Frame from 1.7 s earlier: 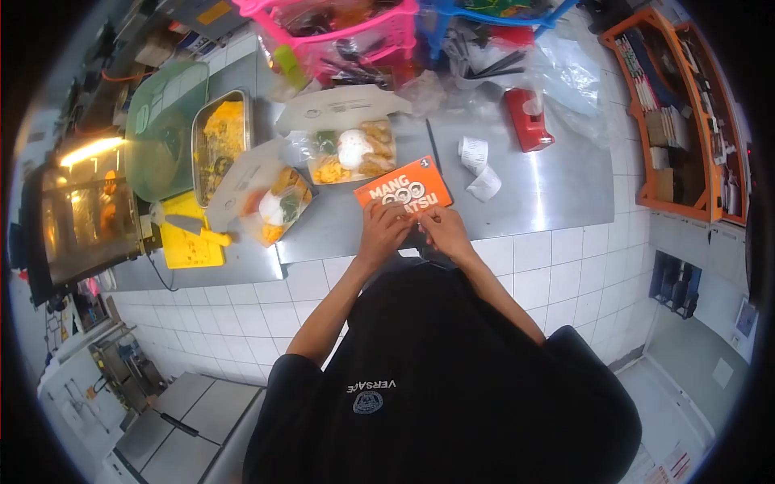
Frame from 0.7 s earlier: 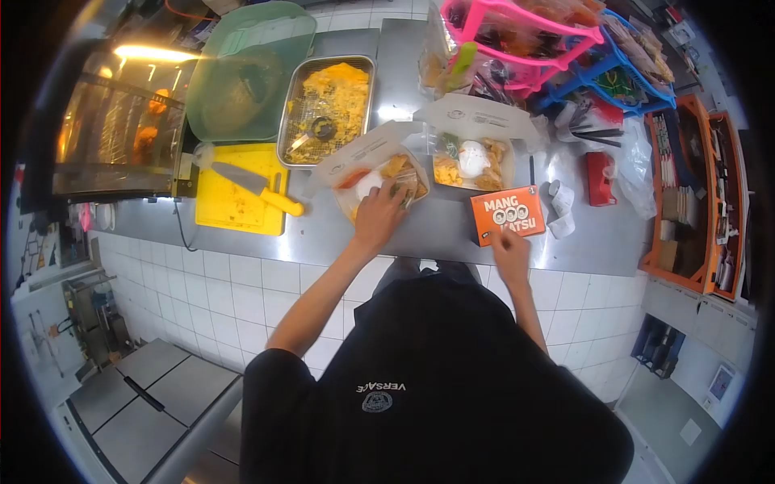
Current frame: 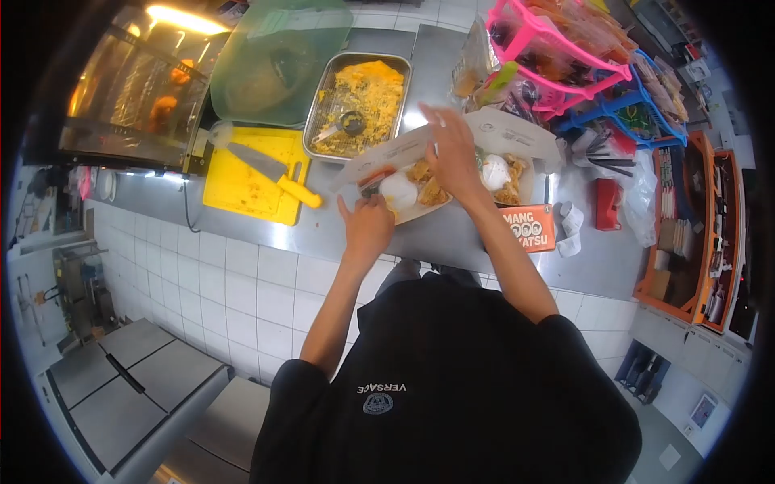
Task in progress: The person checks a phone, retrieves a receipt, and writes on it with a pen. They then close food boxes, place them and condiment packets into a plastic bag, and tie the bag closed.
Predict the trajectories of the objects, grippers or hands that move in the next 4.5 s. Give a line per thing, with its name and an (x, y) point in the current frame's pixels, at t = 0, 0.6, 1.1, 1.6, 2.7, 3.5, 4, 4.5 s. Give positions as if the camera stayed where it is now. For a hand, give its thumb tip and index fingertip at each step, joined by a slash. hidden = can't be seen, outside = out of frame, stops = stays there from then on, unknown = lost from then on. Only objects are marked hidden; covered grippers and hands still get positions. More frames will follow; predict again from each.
orange Mang Katsu food box: (403, 181) (410, 222) (406, 211) (403, 216) (410, 206) (438, 200) (433, 199) (430, 198)
left hand: (381, 207)/(382, 195) (392, 227)/(356, 206) (377, 211)/(370, 204) (369, 217)/(366, 214) (397, 245)/(410, 219) (438, 229)/(441, 218) (434, 230)/(432, 223) (430, 232)/(431, 222)
right hand: (435, 133)/(426, 114) (438, 235)/(448, 214) (444, 199)/(442, 205) (439, 205)/(445, 205) (435, 232)/(425, 212) (625, 228)/(621, 227) (558, 218)/(551, 216) (436, 223)/(437, 232)

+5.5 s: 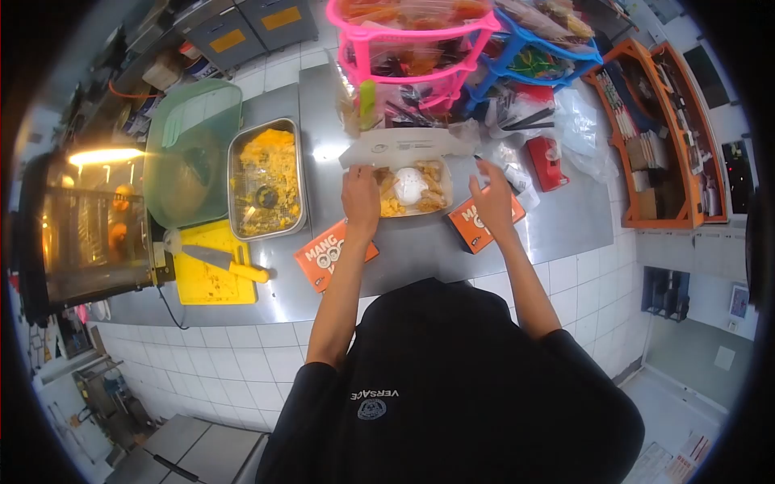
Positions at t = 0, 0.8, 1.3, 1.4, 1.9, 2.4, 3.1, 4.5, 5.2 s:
orange Mang Katsu food box: (409, 180) (411, 192) (401, 185) (401, 185) (398, 189) (397, 177) (395, 175) (393, 175) (406, 176)
left hand: (380, 177)/(375, 171) (397, 191)/(361, 178) (372, 176)/(363, 182) (368, 175)/(362, 183) (372, 195)/(361, 189) (409, 200)/(414, 173) (397, 209)/(400, 174) (387, 200)/(401, 180) (408, 210)/(423, 189)
right hand: (471, 179)/(479, 162) (444, 198)/(445, 172) (432, 159)/(429, 168) (431, 157)/(430, 168) (433, 173)/(434, 177) (433, 165)/(434, 169) (426, 200)/(408, 173) (432, 193)/(416, 179) (445, 195)/(428, 187)

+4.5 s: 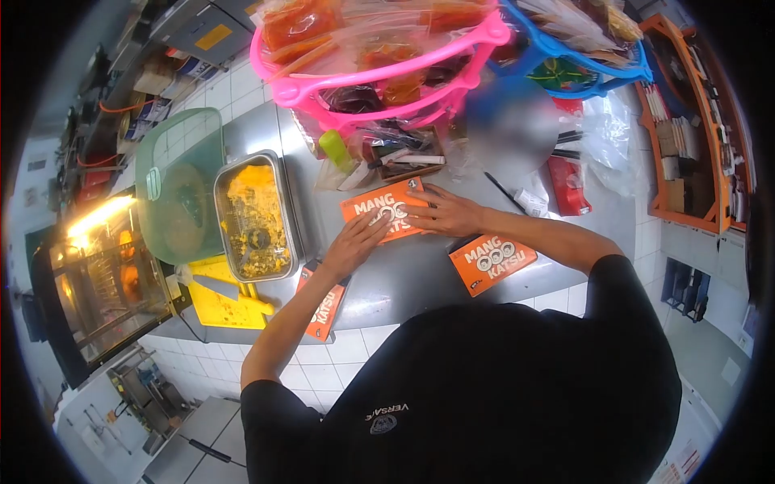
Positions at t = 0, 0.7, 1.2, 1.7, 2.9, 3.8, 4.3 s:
orange Mang Katsu food box: (385, 212) (399, 216) (418, 216) (415, 217) (408, 219) stops
left hand: (377, 244)/(391, 224) (400, 256)/(415, 235) (428, 243)/(431, 234) (423, 249)/(420, 244) (413, 254)/(414, 246) stops
right hand: (428, 232)/(408, 222) (440, 240)/(421, 232) (589, 198)/(587, 197) (575, 228)/(570, 230) (426, 242)/(429, 248) (423, 240)/(426, 248) (424, 237)/(424, 242)

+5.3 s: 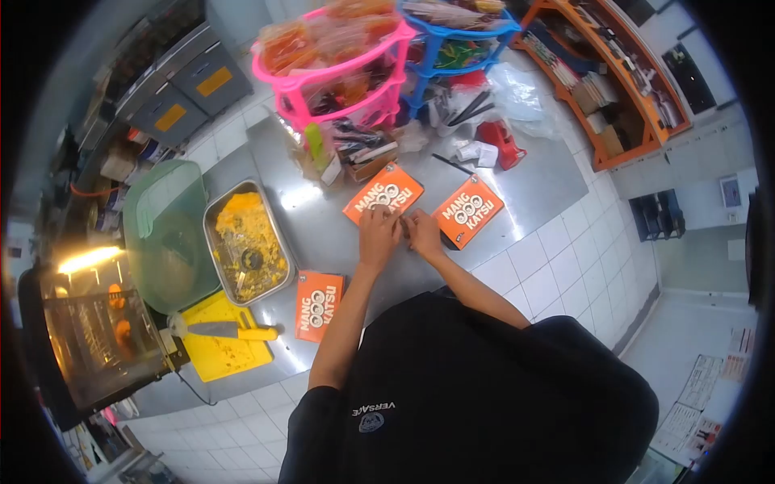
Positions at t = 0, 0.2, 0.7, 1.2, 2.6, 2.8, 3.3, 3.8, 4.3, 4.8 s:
orange Mang Katsu food box: (384, 196) (382, 197) (373, 205) (371, 205) (373, 206) (371, 207) (371, 207) (381, 197) stops
left hand: (400, 223)/(400, 212) (403, 218)/(399, 213) (410, 213)/(404, 200) (410, 205)/(400, 202) (415, 212)/(407, 201) (413, 214)/(408, 211) (413, 228)/(411, 227) (417, 224)/(415, 222) (456, 147)/(449, 143) (508, 133)/(502, 132)
right hand: (404, 220)/(409, 222) (406, 228)/(412, 229) (544, 113)/(543, 116) (522, 105)/(529, 101) (534, 96)/(539, 91) (538, 93)/(532, 90) (417, 204)/(412, 196) (440, 197)/(432, 188) (529, 96)/(528, 96) (519, 93)/(517, 91)

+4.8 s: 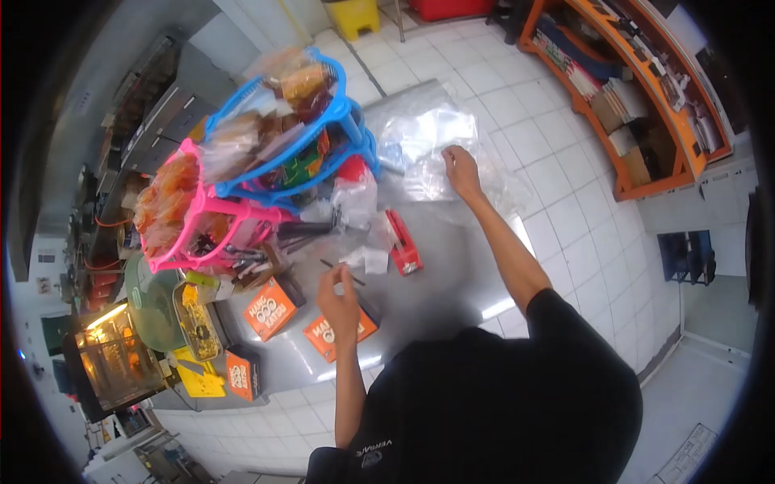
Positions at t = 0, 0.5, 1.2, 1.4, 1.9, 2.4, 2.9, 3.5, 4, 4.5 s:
clear plastic bag: (441, 175) (444, 181) (489, 200) (497, 229) (462, 273) (414, 321) (319, 379) (280, 417) (318, 456) (306, 437)
left hand: (347, 273)/(344, 271) (419, 191)/(408, 182) (517, 254)/(504, 255) (508, 276)/(490, 273) (447, 294)/(444, 291) (379, 316)/(381, 317) (245, 386)/(250, 381) (237, 408)/(232, 400) (297, 462)/(303, 446) (275, 436)/(276, 429)
right hand: (441, 160)/(443, 156) (463, 153)/(460, 148) (512, 245)/(511, 247) (511, 253)/(507, 252) (492, 268)/(491, 267) (433, 309)/(428, 299) (397, 358)/(394, 346) (308, 415)/(302, 403) (341, 447)/(337, 446) (314, 443)/(309, 432)

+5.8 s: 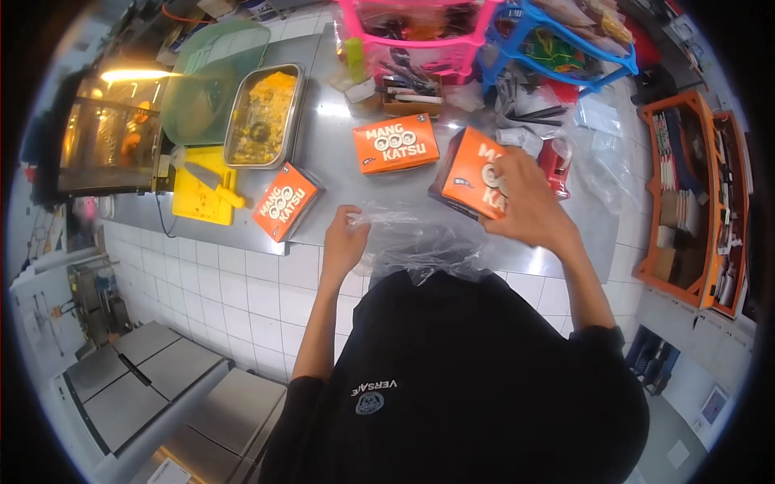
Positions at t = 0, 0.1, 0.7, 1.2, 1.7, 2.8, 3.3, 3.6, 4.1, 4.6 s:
orange Mang Katsu food box: (482, 175) (436, 199) (361, 219) (277, 229) (277, 229) hidden hidden hidden hidden hidden
orange Mang Katsu food box: (286, 202) (286, 202) (286, 202) (286, 202) (267, 199) (385, 222) (384, 221) (401, 228) (387, 221) (387, 221)
orange Mang Katsu food box: (396, 144) (396, 144) (396, 144) (396, 144) (396, 144) (396, 144) (396, 144) (396, 144) (396, 144) (414, 152)
clear plastic bag: (421, 244) (397, 248) (338, 222) (318, 231) (333, 245) (371, 227) (379, 234) (397, 231) (369, 215) (366, 215)
left hand: (364, 224)/(353, 210) (371, 211)/(365, 204) (299, 205)/(314, 203) (296, 229)/(287, 217) (311, 236)/(320, 234) (316, 215)/(316, 216) (340, 246)/(339, 237) (348, 222)/(359, 240) (340, 201)/(330, 196) (331, 216)/(320, 198)
right hand: (484, 220)/(490, 171) (445, 241)/(461, 176) (381, 249)/(369, 211) (332, 253)/(333, 241) (276, 215)/(256, 190) (422, 225)/(438, 198) (455, 245)/(463, 233) (392, 220)/(396, 209) (361, 177)/(369, 175) (406, 179)/(402, 139)

